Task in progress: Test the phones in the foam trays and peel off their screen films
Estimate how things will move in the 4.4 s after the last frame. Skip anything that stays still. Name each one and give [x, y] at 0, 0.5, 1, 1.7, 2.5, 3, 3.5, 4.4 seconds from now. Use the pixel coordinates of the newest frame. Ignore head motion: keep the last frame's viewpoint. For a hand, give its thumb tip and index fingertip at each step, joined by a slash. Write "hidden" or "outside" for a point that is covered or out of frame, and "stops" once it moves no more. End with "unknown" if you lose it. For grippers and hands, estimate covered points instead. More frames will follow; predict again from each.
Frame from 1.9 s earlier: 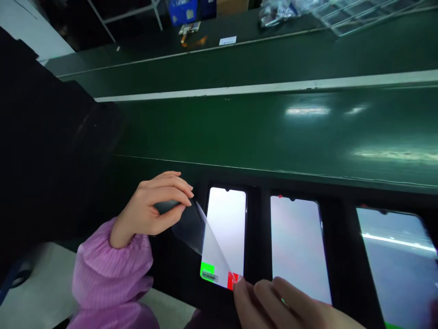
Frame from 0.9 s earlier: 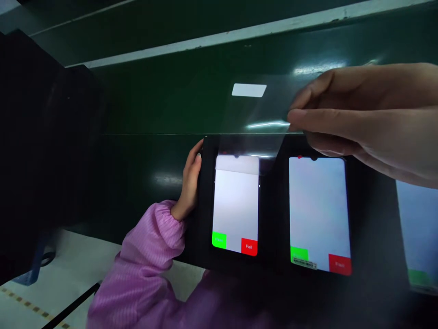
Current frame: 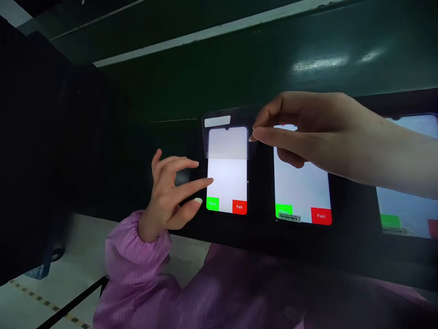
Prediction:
clear screen film with label: [229, 134] [230, 143] [233, 169] stops
left hand: [194, 195]/[212, 179] [165, 234]/[189, 211] [191, 234]/[202, 212] [280, 236]/[322, 224] [289, 181]/[286, 154] [253, 176]/[248, 150] unknown
right hand: [250, 131]/[253, 135] [252, 140]/[257, 142] [301, 240]/[275, 216] outside outside unknown

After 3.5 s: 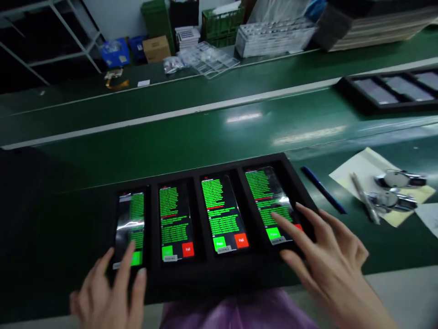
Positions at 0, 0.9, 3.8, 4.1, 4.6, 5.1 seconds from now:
right hand: [280, 246]/[271, 217] [289, 259]/[280, 238] [294, 237]/[278, 220] [297, 236]/[280, 223] [300, 230]/[281, 216] [267, 234]/[252, 213]

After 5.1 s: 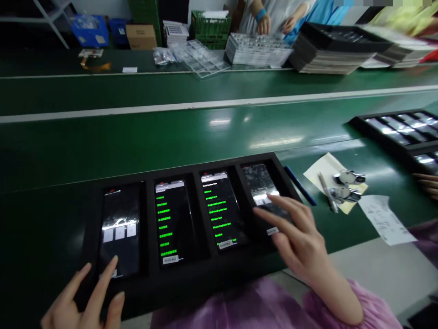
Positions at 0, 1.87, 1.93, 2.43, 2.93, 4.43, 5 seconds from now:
right hand: [268, 226]/[253, 207] [241, 244]/[234, 226] [241, 243]/[234, 227] [230, 236]/[223, 214] [302, 237]/[283, 223] [176, 268]/[172, 247] [196, 262]/[187, 256]

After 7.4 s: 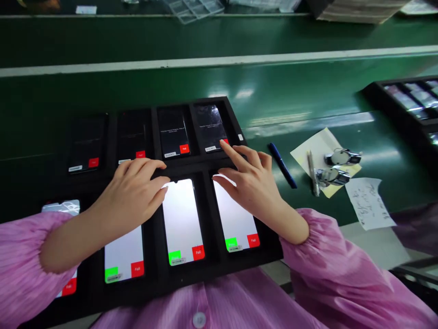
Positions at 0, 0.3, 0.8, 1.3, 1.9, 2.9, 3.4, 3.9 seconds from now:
clear screen film with label: [236, 218] [236, 218] [236, 218] [226, 233] [228, 175] [221, 173] stops
left hand: [164, 186]/[166, 184] [195, 187]/[189, 185] [255, 261]/[248, 267] [205, 207]/[213, 220] [139, 183]/[150, 173] [102, 192]/[114, 183] [93, 169]/[101, 158] [60, 173]/[77, 162]
right hand: [217, 172]/[220, 176] [217, 172]/[218, 174] [263, 286]/[264, 298] [289, 259]/[257, 255] [247, 164]/[248, 165] [250, 222]/[236, 221] [180, 150]/[182, 147] [210, 110]/[213, 114]

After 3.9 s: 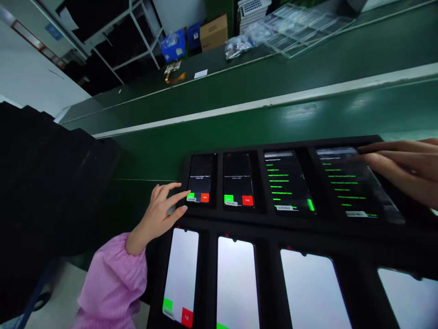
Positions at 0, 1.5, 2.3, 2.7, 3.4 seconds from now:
left hand: [185, 206]/[191, 195] [194, 173]/[194, 166] [226, 172]/[227, 166] [229, 174]/[229, 169] [188, 174]/[196, 169]
right hand: [368, 166]/[348, 158] [331, 158]/[323, 161] [275, 164]/[269, 165] [279, 162]/[269, 159] [228, 164]/[227, 168]

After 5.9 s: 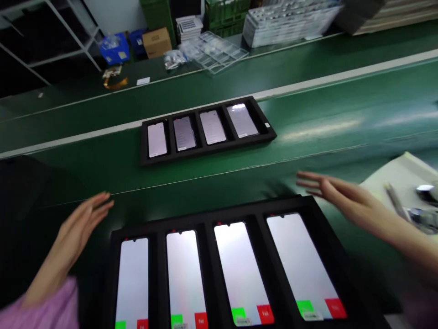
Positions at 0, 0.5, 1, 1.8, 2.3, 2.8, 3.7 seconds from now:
black foam tray with four phones: [212, 274] [218, 289] [201, 180] [205, 187] [218, 263] [214, 244] [214, 244]
clear screen film with label: [305, 265] [317, 285] [260, 167] [267, 172] [306, 253] [300, 238] [300, 238]
clear screen film with label: [242, 273] [249, 289] [220, 177] [225, 184] [248, 260] [241, 244] [238, 287]
left hand: [101, 206]/[109, 196] [89, 278]/[113, 252] [133, 175]/[129, 166] [116, 191]/[122, 185] [120, 277]/[111, 254] [182, 211]/[180, 211] [213, 288]/[222, 302]
right hand: [308, 182]/[294, 173] [361, 248]/[320, 221] [277, 142]/[274, 136] [300, 167]/[294, 153] [369, 268]/[358, 241] [223, 202]/[227, 201] [283, 326]/[270, 322]

